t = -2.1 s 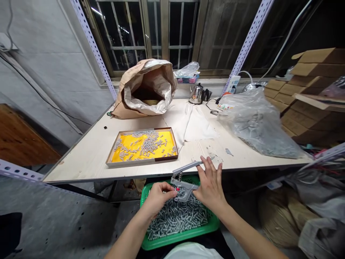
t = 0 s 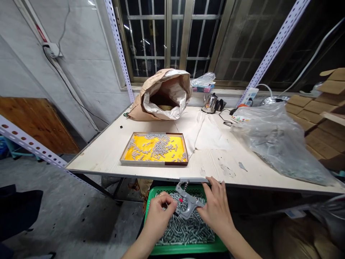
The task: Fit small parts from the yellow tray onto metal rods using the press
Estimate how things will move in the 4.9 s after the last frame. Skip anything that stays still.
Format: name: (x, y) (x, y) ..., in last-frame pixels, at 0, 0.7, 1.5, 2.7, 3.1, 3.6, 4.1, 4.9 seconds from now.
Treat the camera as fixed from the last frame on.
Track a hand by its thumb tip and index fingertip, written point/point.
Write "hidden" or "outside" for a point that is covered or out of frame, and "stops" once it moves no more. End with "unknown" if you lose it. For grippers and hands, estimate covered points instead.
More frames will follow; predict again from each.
grey metal hand press pliers with red die: (191, 197) (201, 206) (192, 192) (191, 197) (192, 197) (189, 196) (195, 202) (199, 203)
left hand: (177, 200)/(175, 210) (148, 145)/(149, 145) (183, 195)/(175, 187) (181, 205)/(178, 180) (174, 192)/(167, 175) (186, 209)/(183, 212) (172, 196)/(171, 197) (149, 150)/(149, 150)
right hand: (202, 199)/(202, 183) (212, 208)/(211, 192) (201, 194)/(203, 179) (199, 197)/(203, 182) (203, 195)/(200, 189) (197, 189)/(200, 182) (204, 197)/(207, 183) (210, 202)/(210, 187)

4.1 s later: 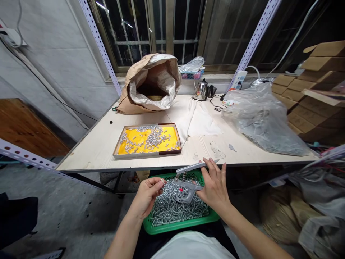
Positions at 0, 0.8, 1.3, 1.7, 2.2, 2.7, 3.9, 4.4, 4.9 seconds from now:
grey metal hand press pliers with red die: (189, 184) (193, 185) (189, 174) (188, 176) (187, 177) (185, 178) (185, 182) (196, 186) (194, 183)
left hand: (166, 182)/(165, 183) (141, 143)/(141, 143) (181, 182)/(177, 184) (179, 187)/(176, 187) (179, 190)/(178, 189) (179, 188)/(179, 189) (166, 183)/(163, 190) (141, 149)/(145, 148) (147, 145)/(150, 144)
right hand: (197, 179)/(199, 166) (203, 183)/(202, 170) (197, 172)/(198, 159) (196, 175)/(197, 160) (197, 176)/(196, 159) (192, 171)/(194, 161) (194, 179)/(194, 165) (202, 184)/(204, 172) (199, 179)/(201, 168)

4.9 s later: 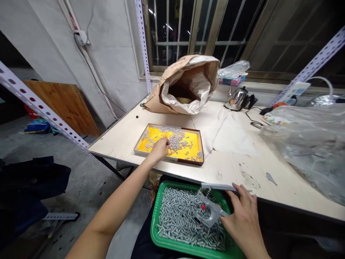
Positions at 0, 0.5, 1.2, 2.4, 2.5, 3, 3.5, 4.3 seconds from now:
grey metal hand press pliers with red die: (213, 206) (206, 194) (208, 197) (201, 190) (201, 194) (217, 213) (216, 202) (209, 196)
left hand: (168, 147)/(171, 147) (197, 200)/(192, 198) (201, 209)/(195, 206) (195, 196)/(194, 206) (197, 204)/(192, 209) (184, 197)/(183, 194) (172, 149)/(172, 150) (199, 204)/(196, 206)
right hand: (221, 204)/(226, 191) (218, 193)/(220, 179) (220, 198)/(224, 183) (214, 190)/(217, 188) (212, 189)/(217, 190) (226, 208)/(230, 196) (223, 197)/(230, 187) (224, 203)/(225, 182)

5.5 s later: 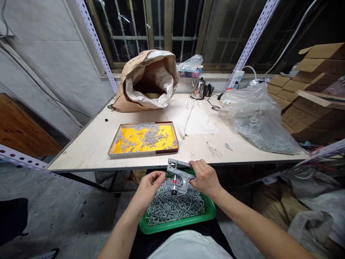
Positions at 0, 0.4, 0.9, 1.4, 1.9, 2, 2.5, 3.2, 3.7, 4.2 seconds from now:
grey metal hand press pliers with red die: (182, 176) (180, 174) (188, 179) (195, 182) (197, 183) (196, 183) (196, 183) (193, 178) (186, 167) (184, 172)
left hand: (167, 174)/(168, 175) (172, 183)/(172, 189) (168, 191)/(166, 198) (161, 143)/(163, 143) (160, 135)/(160, 134) (166, 137)/(164, 137) (129, 134)/(130, 135) (138, 138)/(138, 138) (178, 176)/(169, 165) (175, 183)/(167, 161)
right hand: (193, 173)/(190, 166) (190, 169)/(189, 166) (196, 176)/(197, 163) (200, 179)/(203, 167) (202, 180)/(204, 169) (202, 180)/(204, 169) (204, 183)/(202, 170) (200, 175)/(200, 164) (197, 164)/(193, 151) (192, 168)/(191, 156)

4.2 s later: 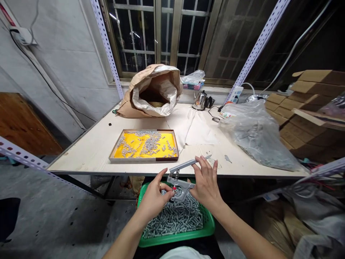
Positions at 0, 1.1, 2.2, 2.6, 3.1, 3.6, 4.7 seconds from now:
grey metal hand press pliers with red die: (183, 181) (176, 188) (192, 199) (191, 198) (192, 195) (188, 183) (185, 187)
left hand: (174, 192)/(167, 168) (167, 177)/(166, 182) (167, 208)/(166, 210) (134, 155)/(131, 155) (128, 152)/(125, 150) (156, 159)/(155, 162) (177, 199)/(174, 203)
right hand: (192, 177)/(191, 165) (186, 182)/(185, 174) (204, 200)/(198, 180) (202, 195)/(199, 179) (201, 192)/(199, 179) (199, 184)/(197, 169) (197, 189)/(192, 169)

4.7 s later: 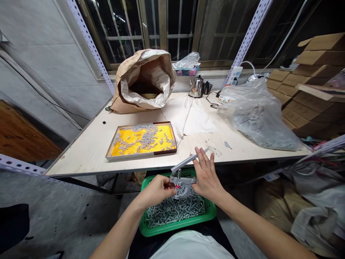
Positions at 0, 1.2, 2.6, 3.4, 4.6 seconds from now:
grey metal hand press pliers with red die: (185, 178) (181, 179) (185, 175) (181, 180) (177, 180)
left hand: (177, 192)/(175, 196) (176, 190)/(174, 196) (169, 178)/(166, 182) (173, 193)/(172, 195) (174, 190)/(172, 198)
right hand: (197, 180)/(191, 160) (189, 173)/(191, 168) (197, 172)/(193, 159) (195, 180)/(189, 165) (186, 176)/(186, 170)

